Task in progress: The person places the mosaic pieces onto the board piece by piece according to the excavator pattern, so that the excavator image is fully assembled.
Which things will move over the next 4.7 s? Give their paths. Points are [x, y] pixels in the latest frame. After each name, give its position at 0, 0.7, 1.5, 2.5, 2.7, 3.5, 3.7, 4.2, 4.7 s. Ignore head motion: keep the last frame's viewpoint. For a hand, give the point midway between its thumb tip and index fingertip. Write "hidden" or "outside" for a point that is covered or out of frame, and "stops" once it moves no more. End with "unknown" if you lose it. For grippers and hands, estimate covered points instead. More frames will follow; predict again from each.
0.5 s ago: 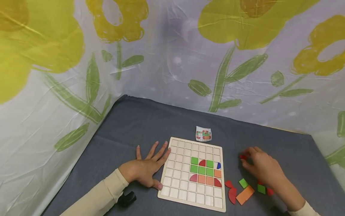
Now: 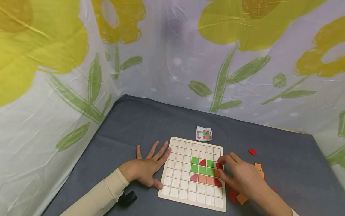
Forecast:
red quarter-circle tile: [219, 166] [197, 184] [193, 184] stops
right hand: [214, 166] [192, 183] [187, 185] [185, 182] [186, 181] [192, 177] [200, 174] [231, 165] [249, 166]

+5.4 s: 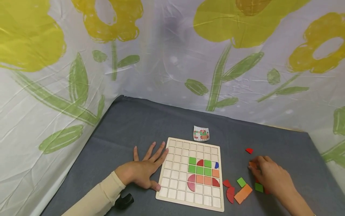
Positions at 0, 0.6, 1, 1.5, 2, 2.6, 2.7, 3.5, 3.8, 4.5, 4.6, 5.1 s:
orange square tile: [253, 164] [235, 164] [213, 175] [200, 188] stops
orange square tile: [257, 173] [257, 173] [257, 173] [257, 173] [257, 173] [257, 173] [257, 173] [258, 171] [258, 170] [256, 171] [254, 171] [242, 167]
right hand: [245, 165] [230, 164] [208, 177] [196, 189] [195, 190] [194, 191] [194, 190] [233, 170] [249, 169] [248, 171] [247, 171] [237, 167]

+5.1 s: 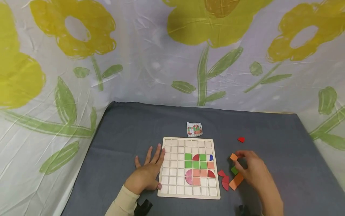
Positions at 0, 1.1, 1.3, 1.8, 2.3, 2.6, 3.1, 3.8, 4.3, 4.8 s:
orange square tile: [234, 157] [206, 182] stops
right hand: [230, 158] [201, 183] [202, 183] [201, 183] [200, 184] [201, 184] [215, 175] [214, 172] stops

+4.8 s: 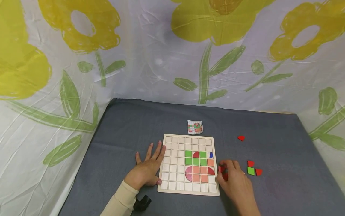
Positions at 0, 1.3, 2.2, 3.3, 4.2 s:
red quarter-circle tile: [220, 169] [211, 178] stops
right hand: [216, 168] [206, 178] [206, 180] [208, 178] [226, 172]

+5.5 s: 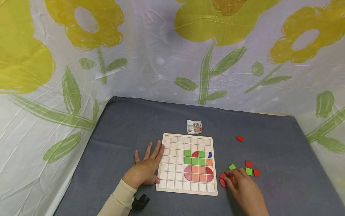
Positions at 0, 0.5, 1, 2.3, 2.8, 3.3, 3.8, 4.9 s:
red quarter-circle tile: [223, 176] [222, 175] [222, 174] [220, 168] [201, 152] [189, 144] [189, 145] [187, 147]
right hand: [219, 176] [219, 176] [219, 175] [215, 167] [198, 152] [185, 146] stops

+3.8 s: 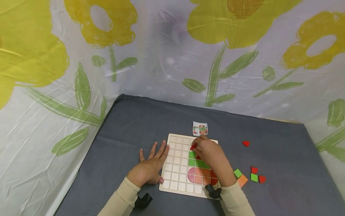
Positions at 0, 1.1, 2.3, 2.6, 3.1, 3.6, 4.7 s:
orange square tile: [240, 182] [240, 182] [240, 182] [240, 182] [239, 184] [239, 185] [252, 188]
right hand: [189, 149] [189, 148] [225, 162] [230, 171] [230, 181] [232, 184] [244, 187]

